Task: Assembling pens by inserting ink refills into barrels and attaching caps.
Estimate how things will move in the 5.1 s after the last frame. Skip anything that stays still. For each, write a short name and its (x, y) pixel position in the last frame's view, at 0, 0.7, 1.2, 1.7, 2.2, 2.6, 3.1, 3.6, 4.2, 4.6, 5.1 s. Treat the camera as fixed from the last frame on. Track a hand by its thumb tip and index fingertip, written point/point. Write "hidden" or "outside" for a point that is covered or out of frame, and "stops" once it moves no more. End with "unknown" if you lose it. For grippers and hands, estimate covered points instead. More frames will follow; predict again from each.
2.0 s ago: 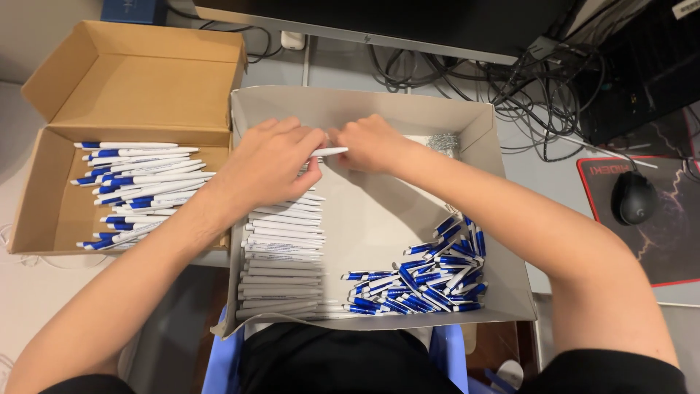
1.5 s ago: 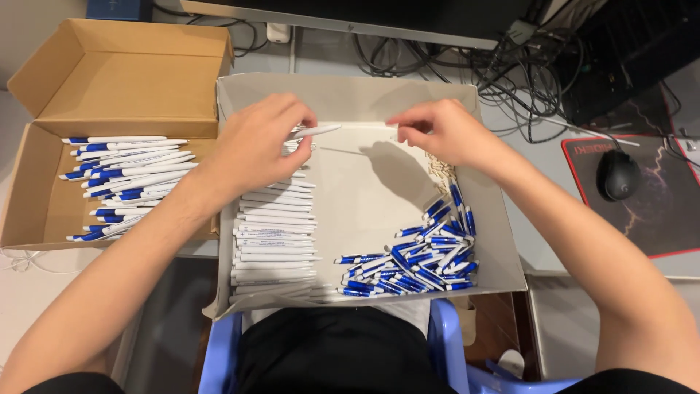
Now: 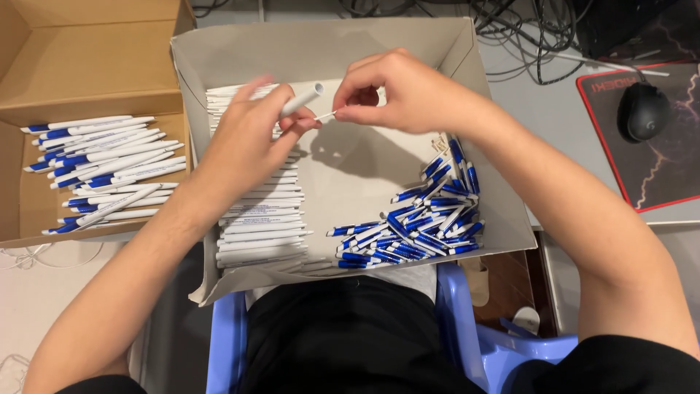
white pen barrel: (295, 103) (301, 106) (305, 117) (298, 123) (310, 123) (345, 78) (353, 103) (343, 101) (364, 99) (349, 89) (348, 89)
thin white ink refill: (325, 116) (321, 113) (324, 125) (319, 135) (333, 140) (345, 137) (361, 133) (359, 131) (374, 119) (360, 123) (359, 124)
small metal spring: hidden hidden hidden (392, 101) (398, 116) (380, 142) (380, 166) (375, 158) (381, 152) (385, 148) (377, 146)
left hand: (308, 121)/(294, 122) (294, 130)/(288, 132) (304, 140)/(292, 144) (301, 150)/(289, 152) (308, 154)/(298, 156) (358, 145)/(346, 128) (372, 163)/(339, 145) (366, 160)/(336, 138) (382, 159)/(351, 133) (378, 161)/(341, 131) (366, 159)/(342, 128)
right hand: (337, 118)/(339, 119) (389, 87)/(386, 82) (398, 86)/(398, 80) (407, 100)/(406, 102) (409, 123)/(411, 121) (391, 139)/(393, 150) (391, 161)/(387, 172) (384, 152)/(379, 155) (388, 151)/(382, 155) (392, 142)/(389, 150) (391, 139)/(391, 147)

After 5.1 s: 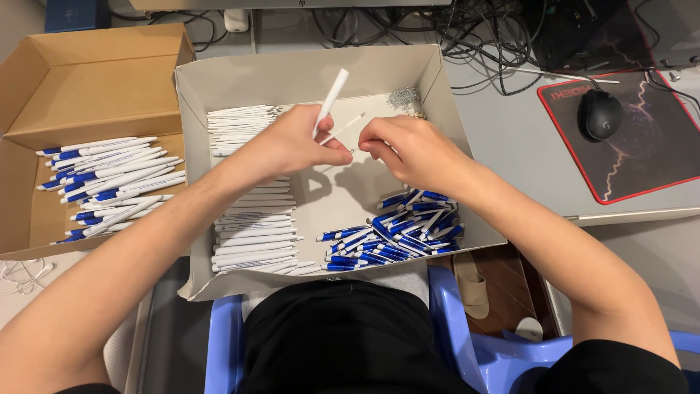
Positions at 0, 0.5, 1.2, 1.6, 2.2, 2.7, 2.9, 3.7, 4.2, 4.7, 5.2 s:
white pen barrel: (329, 102) (321, 110) (314, 102) (312, 99) (310, 99) (327, 86) (332, 81) (313, 120) (321, 126) (325, 121) (287, 117)
thin white ink refill: (340, 130) (331, 136) (327, 127) (334, 123) (327, 123) (332, 107) (339, 104) (334, 146) (338, 151) (346, 147) (324, 205)
small metal spring: (358, 149) (355, 147) (357, 150) (354, 146) (360, 154) (374, 125) (380, 124) (356, 137) (350, 145) hidden hidden
left hand: (348, 161)/(326, 136) (324, 164)/(316, 145) (334, 154)/(309, 138) (333, 141)/(315, 136) (336, 155)/(309, 136) (332, 137)/(313, 117) (339, 115)/(316, 113) (321, 154)/(307, 153) (326, 158)/(314, 157) (346, 157)/(323, 164) (317, 149)/(285, 148)
right hand: (369, 143)/(369, 149) (363, 142)/(373, 147) (364, 141)/(381, 153) (363, 137)/(377, 151) (367, 148)/(380, 160) (385, 124)/(390, 127) (393, 126)/(394, 126) (371, 134)/(361, 135) (364, 140)/(352, 143) (347, 145)/(339, 145) (403, 80)/(399, 91)

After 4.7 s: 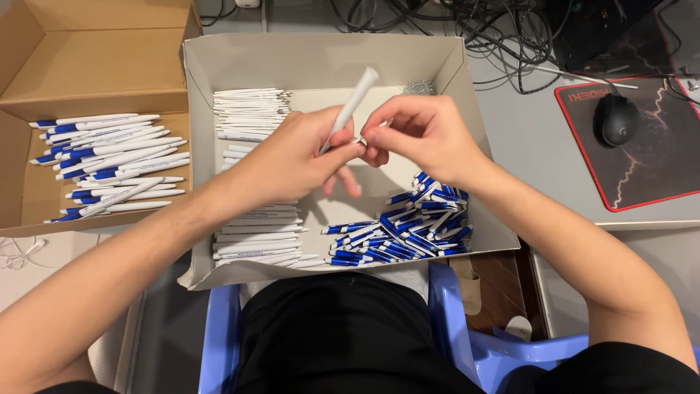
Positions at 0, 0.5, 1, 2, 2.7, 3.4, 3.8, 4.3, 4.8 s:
white pen barrel: (348, 109) (307, 103) (353, 166) (348, 92) (328, 87) (326, 150) (324, 155) (316, 134) (263, 106)
thin white ink refill: (362, 138) (335, 198) (335, 198) (390, 132) (372, 144) (367, 141) hidden hidden hidden
left hand: (367, 149)/(343, 156) (336, 139)/(302, 136) (333, 197)/(337, 178) (368, 154)/(342, 132) (366, 149)/(327, 129) (327, 157)/(311, 173) (330, 161)/(327, 166) (317, 144)/(328, 148) (267, 132)/(278, 124)
right hand: (367, 136)/(359, 137) (433, 71)/(427, 83) (402, 136)/(383, 130) (404, 118)/(399, 112) (380, 125)/(372, 126) (382, 135)/(367, 132) (388, 123)/(341, 125) (387, 108)/(370, 101) (432, 178)/(426, 169)

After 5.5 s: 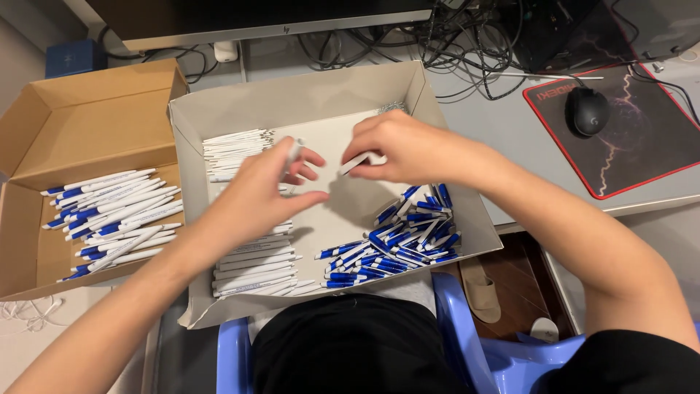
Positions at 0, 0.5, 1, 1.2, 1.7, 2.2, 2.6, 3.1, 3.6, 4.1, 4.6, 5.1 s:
white pen barrel: (291, 156) (285, 160) (273, 166) (274, 166) (288, 169) (286, 163) (286, 153) (281, 146) (296, 155) (301, 165) (307, 172) (306, 170)
blue pen cap with white clip: (352, 165) (321, 172) (304, 181) (306, 181) (321, 181) (315, 171) (327, 154) (355, 127) (346, 141) (344, 154) (342, 165) (338, 165)
small cream click insert: hidden hidden hidden (385, 146) (324, 165) hidden hidden hidden hidden hidden hidden hidden
left hand: (319, 197)/(294, 179) (315, 188)/(289, 179) (303, 193)/(276, 187) (301, 192)/(276, 188) (320, 198)/(288, 195) (318, 188)/(288, 187) (325, 176)/(291, 175) (287, 149)/(295, 132) (301, 157)/(314, 146) (308, 171)/(322, 159) (313, 176)/(323, 166) (309, 171)/(318, 168)
right hand: (352, 172)/(345, 171) (361, 164)/(356, 159) (407, 159)/(411, 160) (403, 153)/(403, 156) (332, 157)/(322, 161) (324, 173)/(313, 161) (330, 156)/(323, 136) (352, 132)/(341, 109) (343, 145)/(336, 139) (341, 160)/(333, 154) (338, 174)/(326, 161) (343, 171)/(330, 168)

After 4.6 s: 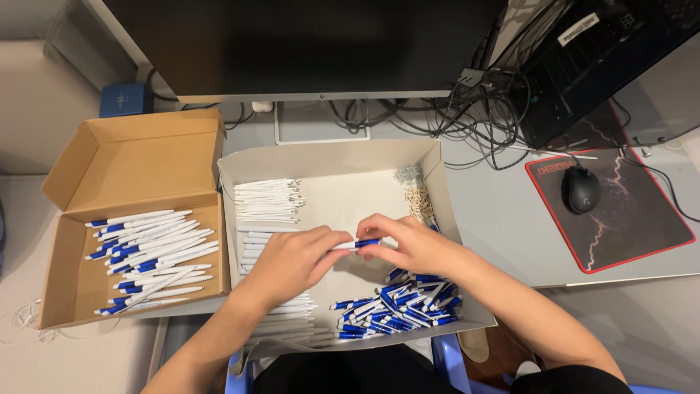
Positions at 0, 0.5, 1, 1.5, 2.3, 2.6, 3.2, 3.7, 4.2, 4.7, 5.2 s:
right hand: (364, 250)/(354, 237) (368, 248)/(356, 244) (367, 248)/(358, 245) (369, 244)/(374, 258) (369, 245)/(376, 263) (365, 258)/(365, 250) (363, 266)/(363, 252) (366, 253)/(378, 268) (368, 255)/(374, 259) (366, 260)/(364, 258) (366, 261)/(363, 252)

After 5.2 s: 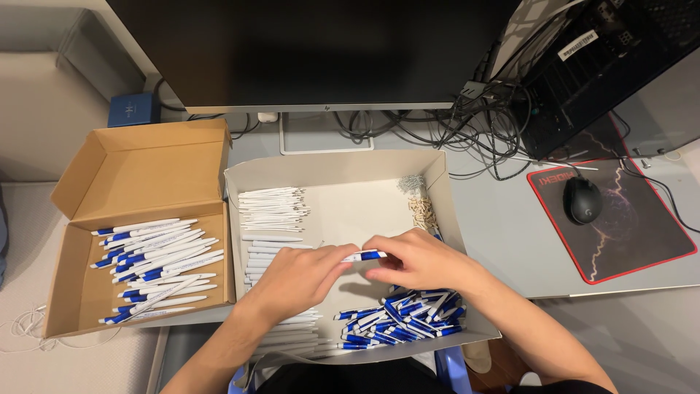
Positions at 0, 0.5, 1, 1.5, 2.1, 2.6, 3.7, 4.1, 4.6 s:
white pen barrel: (346, 258) (348, 257) (300, 221) (175, 264) (132, 274) (122, 265) (128, 267) stops
small metal spring: (322, 243) (322, 243) (322, 243) (322, 243) (322, 243) (322, 243) (346, 226) (357, 218) (370, 241)
blue pen cap with white clip: (371, 255) (372, 249) (309, 196) (155, 208) (91, 247) (81, 267) (93, 286) stops
left hand: (345, 265)/(361, 251) (340, 265)/(361, 243) (305, 230)/(314, 219) (169, 239)/(139, 189) (113, 259)/(84, 240) (110, 252)/(54, 261) (270, 230)/(266, 232) (274, 227)/(274, 221) (331, 252)/(337, 245)
right hand: (370, 270)/(367, 261) (371, 252)/(366, 249) (381, 236)/(368, 228) (374, 246)/(364, 241) (375, 247)/(366, 246) (400, 219)/(397, 224) (348, 243)/(339, 232) (374, 220)/(360, 217) (385, 242)/(379, 241)

